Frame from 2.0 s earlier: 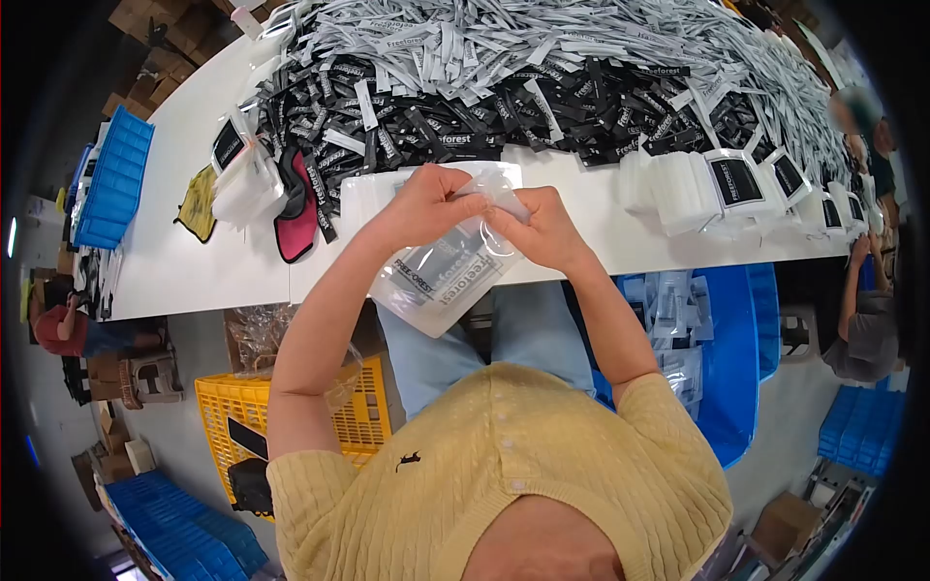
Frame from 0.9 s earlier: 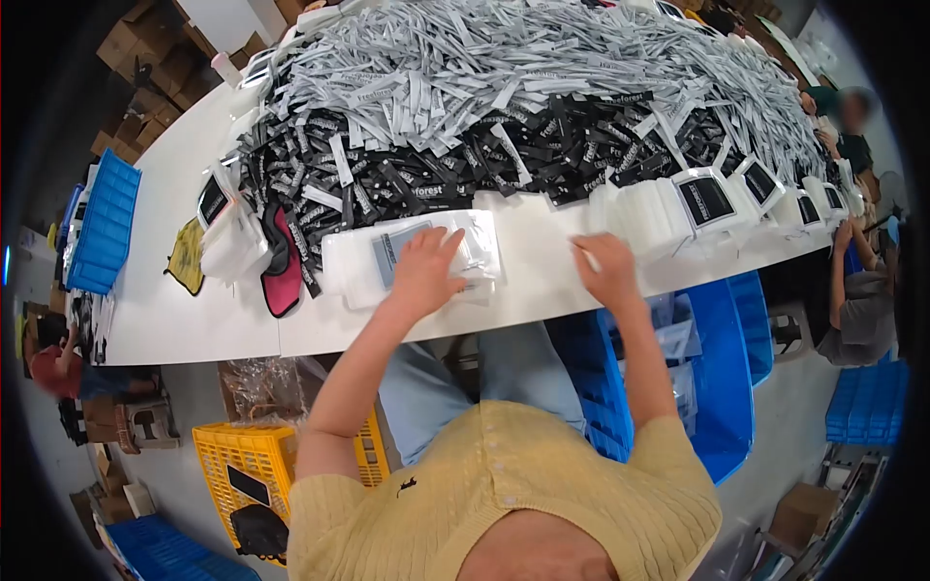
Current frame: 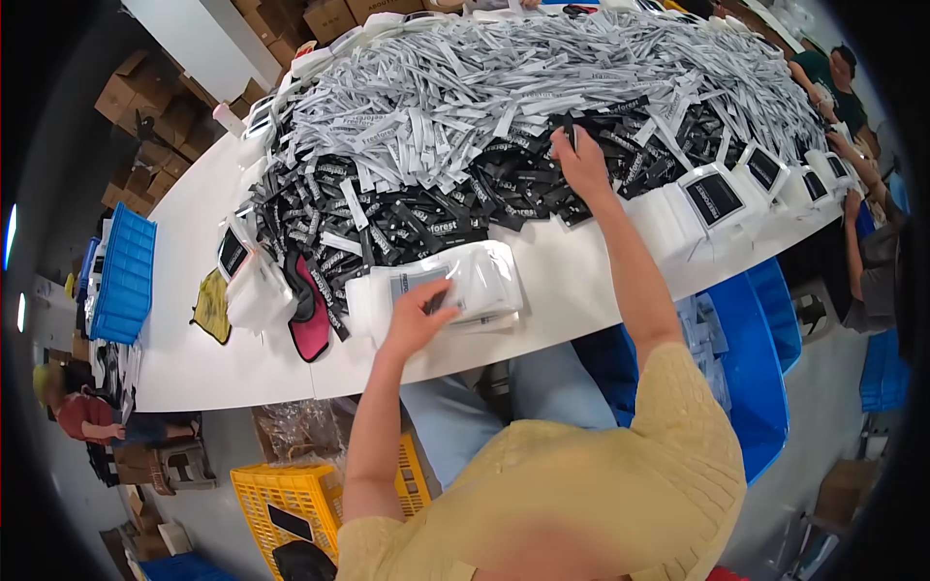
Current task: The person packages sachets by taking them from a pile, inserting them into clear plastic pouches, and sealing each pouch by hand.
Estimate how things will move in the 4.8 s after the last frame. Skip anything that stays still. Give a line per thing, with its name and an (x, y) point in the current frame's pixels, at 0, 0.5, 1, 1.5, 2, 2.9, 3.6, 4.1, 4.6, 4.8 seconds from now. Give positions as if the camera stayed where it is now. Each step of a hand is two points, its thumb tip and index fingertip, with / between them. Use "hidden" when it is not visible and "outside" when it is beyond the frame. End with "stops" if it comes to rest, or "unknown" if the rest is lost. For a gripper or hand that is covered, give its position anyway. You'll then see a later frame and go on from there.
clear plastic pouch with grey label: (443, 292) (456, 303) (463, 307) (459, 288) (425, 233) (444, 259) (456, 346) (472, 354) (656, 339) hidden
pair of black and white sachets: (568, 135) (542, 259) (490, 314) (479, 315) (509, 266) (463, 269) (456, 347) (471, 353) (657, 344) hidden
left hand: (456, 307)/(449, 286) (465, 311)/(483, 290) (486, 321)/(487, 310) (480, 303)/(481, 291) (458, 279)/(468, 237) (497, 314)/(508, 259) (463, 302)/(458, 304) (468, 309)/(463, 309) (447, 319)/(439, 316) (466, 310)/(461, 287)
right hand: (554, 135)/(560, 143) (527, 264)/(531, 285) (490, 327)/(484, 303) (486, 324)/(496, 318) (487, 283)/(502, 263) (493, 291)/(490, 287) (497, 305)/(496, 311) (500, 317)/(502, 315) (691, 287)/(695, 277) (630, 274)/(632, 265)

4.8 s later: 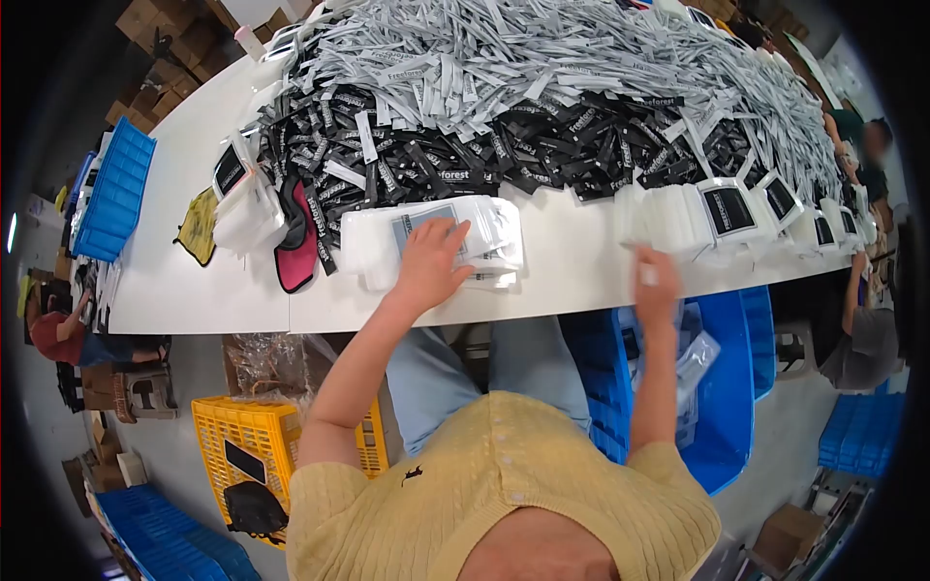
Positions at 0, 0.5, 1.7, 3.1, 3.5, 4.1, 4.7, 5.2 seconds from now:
clear plastic pouch with grey label: (433, 235) (433, 235) (435, 264) (453, 310) (484, 281) (491, 299) (464, 300) (463, 304)
pair of black and white sachets: hidden hidden (540, 230) (500, 338) (510, 322) (520, 328) (524, 308) (519, 302)
left hand: (465, 262)/(465, 237) (461, 271)/(455, 246) (453, 269)/(460, 243) (465, 346)/(476, 334) (486, 335)/(489, 311) (483, 328)/(489, 319) (478, 313)/(489, 306) (481, 319)/(488, 305)
right hand: (637, 260)/(640, 252) (465, 179)/(467, 168) (514, 233)/(519, 246) (479, 355)/(485, 341) (491, 334)/(498, 328) (485, 338)/(501, 331) (496, 329)/(497, 332) (489, 329)/(497, 327)

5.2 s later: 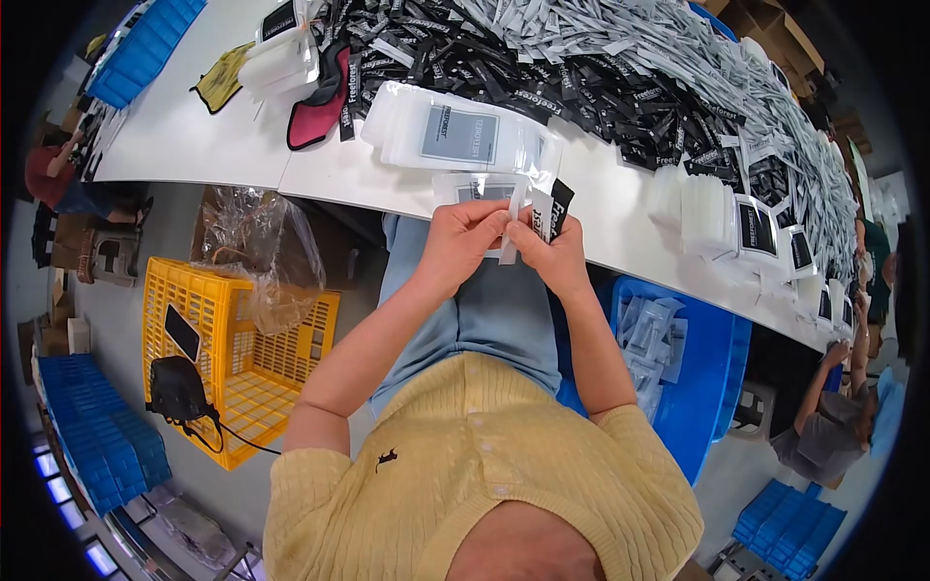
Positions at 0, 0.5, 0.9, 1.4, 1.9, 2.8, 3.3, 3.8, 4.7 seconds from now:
clear plastic pouch with grey label: (484, 200) (480, 203) (479, 204) (486, 176) (558, 181) (521, 124) (506, 121) (512, 184) (488, 224)
pair of black and white sachets: (551, 212) (547, 210) (547, 213) (517, 232) (526, 238) (519, 183) (510, 138) (502, 169) (486, 231)
left hand: (504, 214)/(515, 206) (500, 215)/(511, 210) (507, 227)/(515, 213) (492, 234)/(508, 212) (508, 212)/(524, 197) (493, 150)/(534, 106) (506, 197)/(545, 145) (514, 161)/(567, 116) (503, 183)/(498, 181)
right hand: (509, 230)/(516, 233) (509, 227)/(513, 231) (508, 228)/(512, 233) (501, 235)/(515, 227) (519, 230)/(536, 231) (515, 183)/(517, 183) (513, 186)/(507, 185) (522, 199)/(512, 190) (535, 210)/(534, 212)

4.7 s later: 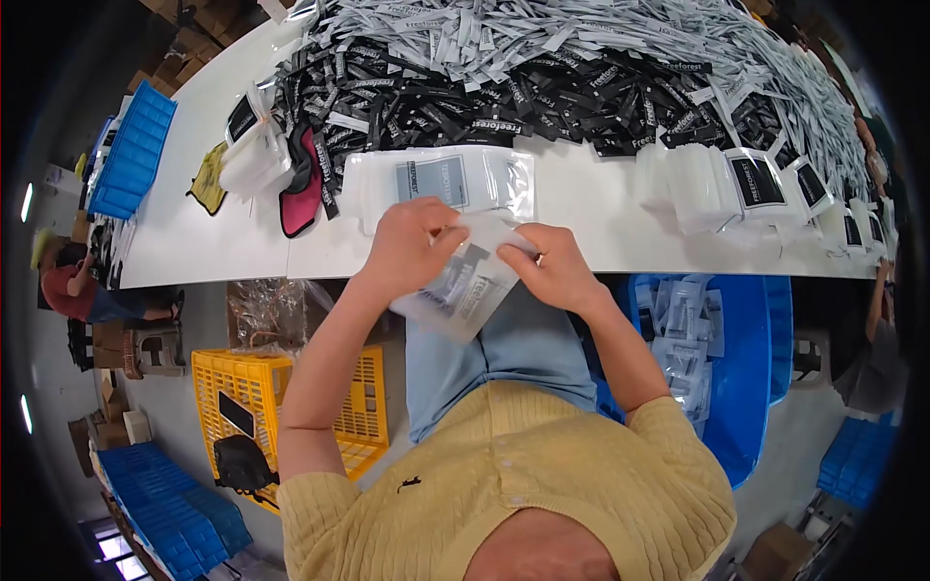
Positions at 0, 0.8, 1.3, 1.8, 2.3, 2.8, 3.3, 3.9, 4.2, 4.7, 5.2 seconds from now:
clear plastic pouch with grey label: (436, 183) (436, 183) (436, 183) (436, 183) (427, 188) (441, 194) (460, 175) (478, 144) (429, 128) (438, 144) (433, 172)
pair of black and white sachets: hidden hidden hidden (512, 24) (575, 183) (511, 196) (478, 215) (491, 222) (497, 190) (464, 183) (434, 178)
left hand: (464, 234)/(460, 233) (480, 218)/(483, 187) (457, 221)/(457, 197) (456, 220)/(454, 196) (448, 200)/(453, 175) (479, 228)/(471, 200) (460, 219)/(469, 191) (458, 206)/(476, 182) (435, 182)/(453, 130) (460, 208)/(457, 148) (470, 231)/(482, 162)
right hand: (504, 250)/(506, 250) (669, 238)/(666, 228) (512, 117)/(507, 107) (505, 28)/(508, 23) (554, 175)/(559, 196) (487, 204)/(498, 205) (486, 220)/(482, 205) (477, 227)/(487, 220) (473, 194)/(490, 187) (468, 211)/(472, 218) (484, 215)/(474, 210)

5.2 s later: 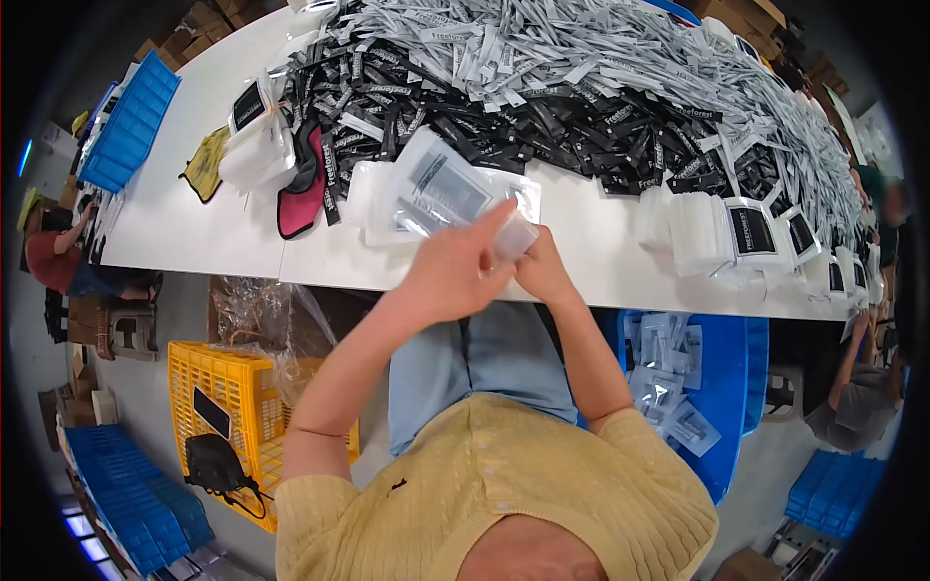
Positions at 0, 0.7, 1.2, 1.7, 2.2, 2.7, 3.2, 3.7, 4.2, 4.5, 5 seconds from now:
clear plastic pouch with grey label: (456, 196) (447, 297) (471, 299) hidden hidden hidden hidden hidden hidden hidden hidden
clear plastic pouch with grey label: (420, 200) (420, 200) (420, 200) (420, 200) (420, 200) (420, 200) (450, 211) (480, 228) (459, 193) (410, 146) (413, 157)
pair of black and white sachets: (453, 200) (444, 301) (470, 305) hidden hidden hidden hidden hidden hidden hidden hidden
pair of black and white sachets: hidden hidden hidden hidden hidden (582, 69) (565, 221) (509, 256) (499, 255) (528, 209) (477, 223)
left hand: (485, 260)/(507, 193) (477, 244)/(468, 249) (481, 263)/(468, 260) (481, 243)/(486, 212) (461, 247)/(463, 214) (459, 243)/(462, 211) (479, 228)/(494, 202) (479, 242)/(497, 235) (473, 225)/(484, 204) (456, 206)/(482, 164) (459, 225)/(458, 169)
right hand: (496, 243)/(487, 237) (487, 257)/(482, 258) (499, 268)/(501, 265) (689, 279)/(690, 269) (527, 143)/(522, 136) (569, 62)/(582, 60) (545, 214)/(545, 231) (492, 265)/(495, 249) (484, 261)/(500, 256) (500, 214)/(515, 209) (473, 233)/(470, 237)

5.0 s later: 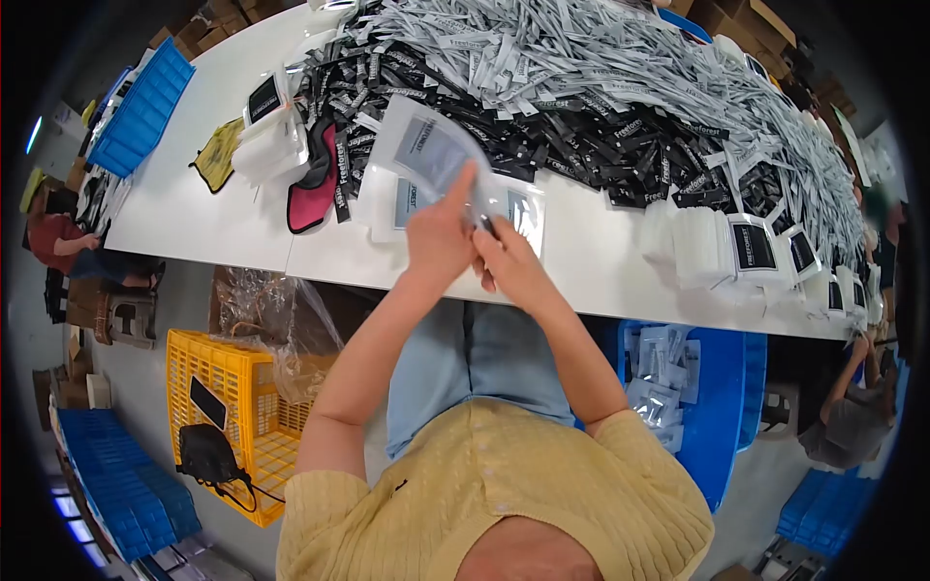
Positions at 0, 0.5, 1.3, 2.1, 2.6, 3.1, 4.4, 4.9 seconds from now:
clear plastic pouch with grey label: (433, 157) (463, 184) (454, 289) (644, 337) hidden hidden hidden hidden
pair of black and white sachets: (487, 227) (465, 195) (453, 295) (639, 345) hidden hidden hidden hidden
pair of black and white sachets: hidden hidden hidden hidden hidden hidden (456, 114) (571, 206)
left hand: (469, 228)/(471, 174) (499, 267)/(527, 209) (490, 239)/(475, 243) (464, 249)/(448, 245) (485, 249)/(491, 223) (474, 245)/(476, 214) (469, 243)/(469, 213) (450, 216)/(463, 195)
right hand: (483, 236)/(479, 241) (506, 244)/(500, 232) (500, 252)/(501, 253) (683, 307)/(687, 301) (553, 163)/(545, 150) (520, 96)/(511, 90) (456, 121)/(464, 118) (549, 204)/(551, 213)

